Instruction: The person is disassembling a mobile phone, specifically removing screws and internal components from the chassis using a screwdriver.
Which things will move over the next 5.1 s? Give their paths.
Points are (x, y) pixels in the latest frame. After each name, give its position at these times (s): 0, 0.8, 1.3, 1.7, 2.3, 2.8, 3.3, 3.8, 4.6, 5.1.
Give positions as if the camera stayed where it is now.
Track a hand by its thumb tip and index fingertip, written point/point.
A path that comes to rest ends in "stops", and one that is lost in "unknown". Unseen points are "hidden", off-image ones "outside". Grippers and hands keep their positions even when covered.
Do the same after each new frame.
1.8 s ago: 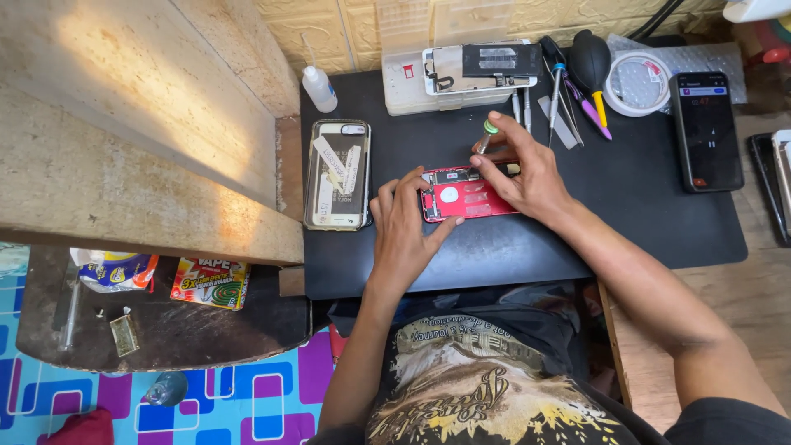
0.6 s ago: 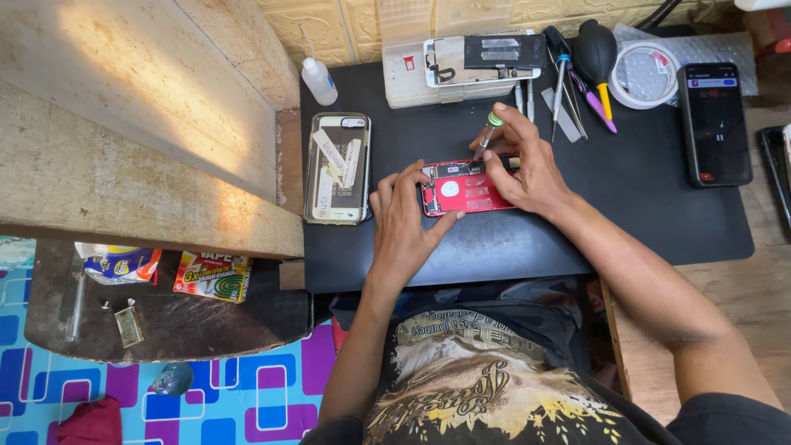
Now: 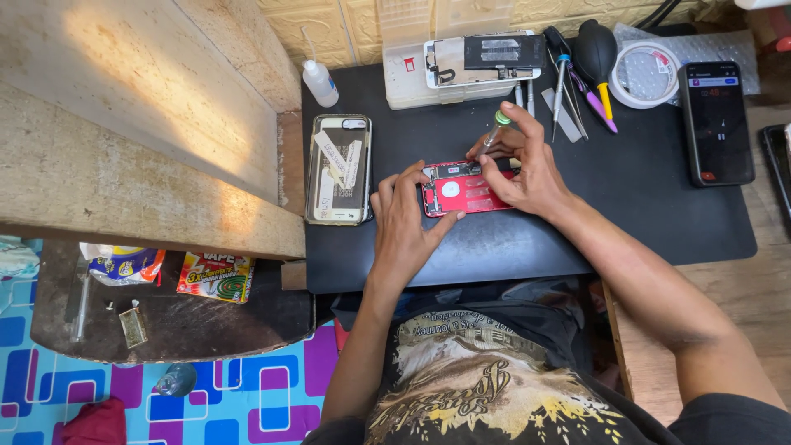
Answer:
green-capped precision screwdriver: (492, 135) (535, 92) (497, 116) (496, 121) (512, 103) (461, 136) (452, 140) (442, 142) (440, 132) (441, 133)
right hand: (483, 157)/(503, 105) (509, 107)/(518, 96) (486, 123)/(488, 114) (481, 129)/(482, 121) (489, 125)/(495, 83) (453, 152)/(469, 103) (445, 153)/(455, 110) (438, 159)/(438, 115) (443, 150)/(439, 103) (442, 151)/(442, 99)

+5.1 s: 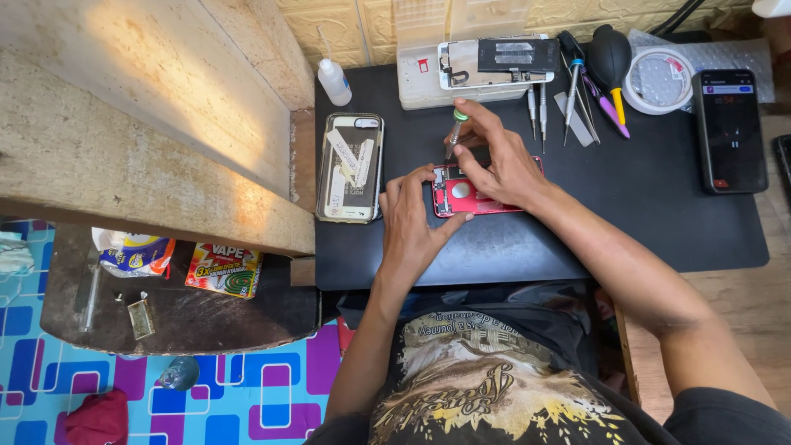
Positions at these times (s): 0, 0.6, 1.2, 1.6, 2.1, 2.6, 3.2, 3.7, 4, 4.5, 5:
green-capped precision screwdriver: (455, 132) (461, 130) (503, 91) (507, 101) (499, 111) (514, 97) (466, 144) (475, 139) (477, 141) (476, 142) (468, 151)
left hand: (471, 220)/(435, 181) (472, 219)/(435, 182) (472, 216)/(437, 180) (472, 217)/(437, 181) (471, 219)/(436, 180) (471, 219)/(436, 181) (471, 221)/(436, 181) (440, 205)/(433, 181) (441, 192)/(431, 163) stops
right hand: (455, 150)/(457, 99) (456, 153)/(465, 98) (481, 119)/(499, 75) (494, 119)/(498, 107) (488, 125)/(489, 111) (499, 112)/(501, 100) (459, 163)/(478, 108) (463, 158)/(490, 104) (465, 158)/(495, 106) (465, 159)/(494, 108) (459, 168)/(478, 120)

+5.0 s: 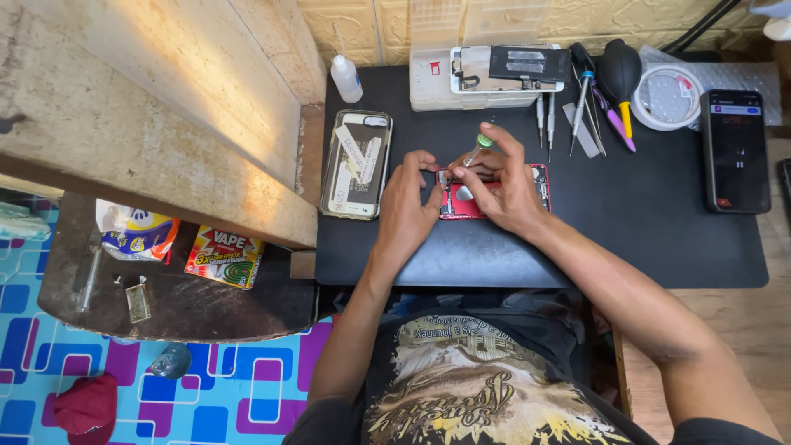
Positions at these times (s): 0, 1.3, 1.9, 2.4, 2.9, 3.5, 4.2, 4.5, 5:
green-capped precision screwdriver: (473, 153) (458, 159) (457, 157) (457, 158) (461, 152) (463, 153) (479, 138) (474, 145) (600, 56)
right hand: (463, 170)/(486, 123) (453, 173)/(464, 130) (454, 173)/(460, 131) (460, 172)/(463, 128) (458, 173)/(467, 124) (457, 175)/(471, 126) (464, 162)/(503, 101) (459, 170)/(490, 110) (582, 82)/(634, 24)

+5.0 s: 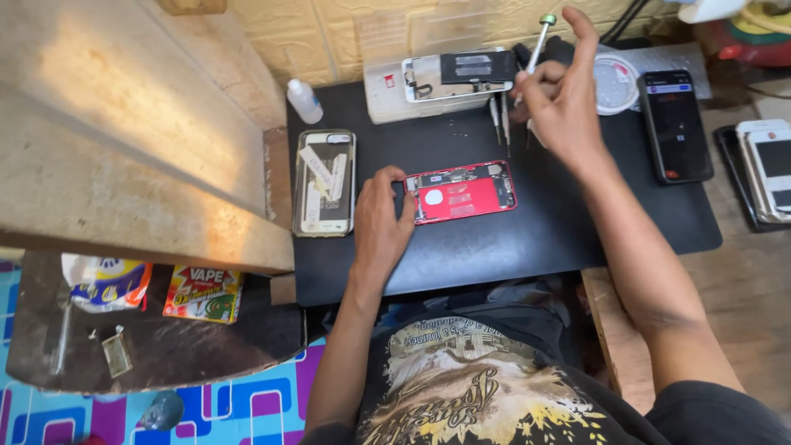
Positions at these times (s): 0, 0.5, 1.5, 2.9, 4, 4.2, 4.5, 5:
green-capped precision screwdriver: (535, 56) (526, 108) (507, 118) stops
metal tweezers: hidden hidden (542, 94) (447, 186) (444, 186) (445, 186) (445, 186) (459, 159)
right hand: (523, 81)/(559, 24) (523, 132)/(530, 108) (556, 110)/(565, 111) (459, 190)/(459, 182) (460, 186)/(459, 183) (460, 187)/(459, 183) (459, 187)/(459, 184) (478, 164)/(476, 159)

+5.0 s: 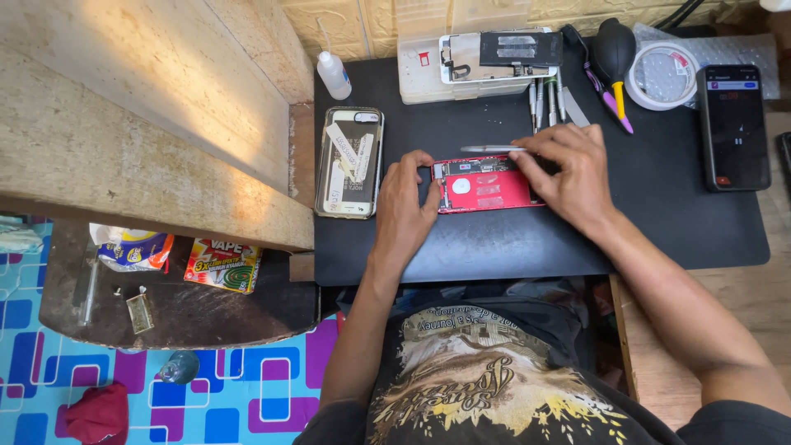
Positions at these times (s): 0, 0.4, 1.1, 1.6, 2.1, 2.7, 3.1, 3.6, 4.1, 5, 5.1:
metal tweezers: (497, 148) (517, 116) (526, 118) (632, 64) (605, 97) (594, 97) (599, 105) stops
left hand: (436, 185)/(430, 164) (436, 185)/(430, 164) (436, 185)/(430, 164) (435, 183)/(431, 164) (437, 183)/(432, 164) (438, 183)/(432, 165) (430, 181)/(432, 164) (432, 182)/(431, 163) (432, 182)/(432, 163) (494, 201)/(486, 169) (495, 202)/(486, 169)
right hand: (515, 155)/(513, 149) (533, 124)/(535, 118) (534, 125)/(535, 120) (657, 96)/(640, 59) (624, 123)/(603, 93) (595, 127)/(597, 101) (520, 170)/(520, 151) (501, 173)/(499, 160) (499, 170)/(500, 159) (516, 176)/(518, 169) (512, 175)/(515, 168)

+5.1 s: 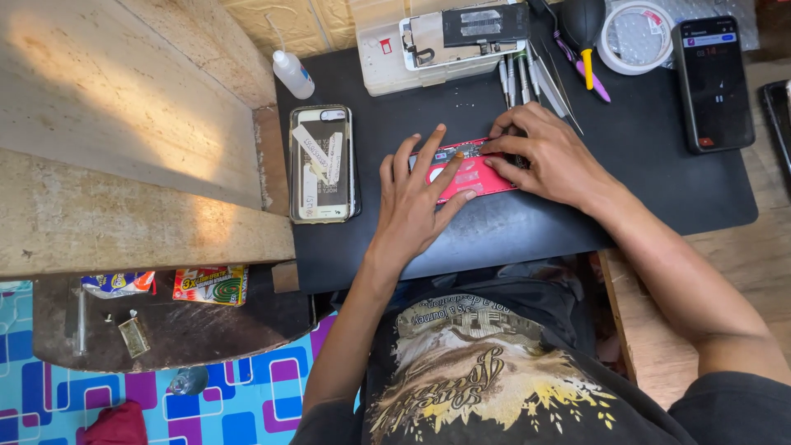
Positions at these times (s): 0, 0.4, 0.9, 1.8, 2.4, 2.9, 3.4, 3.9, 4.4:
blue-capped precision screwdriver: (533, 74) (533, 74) (533, 74) (533, 74) (533, 74) (535, 59) (537, 60) (536, 94) (426, 151)
left hand: (474, 191)/(461, 158) (474, 194)/(461, 157) (473, 195)/(459, 160) (452, 183)/(436, 148) (449, 181)/(436, 151) (414, 171)/(417, 147) (389, 181)/(399, 158) (401, 182)/(408, 172) (404, 193)/(407, 180)
right hand: (490, 161)/(492, 153) (478, 156)/(484, 151) (490, 155)/(494, 146) (550, 97)/(547, 88) (520, 100)/(526, 85) (542, 72)/(539, 70) (546, 60)/(552, 64) (542, 80)/(552, 71) (435, 160)/(450, 105)

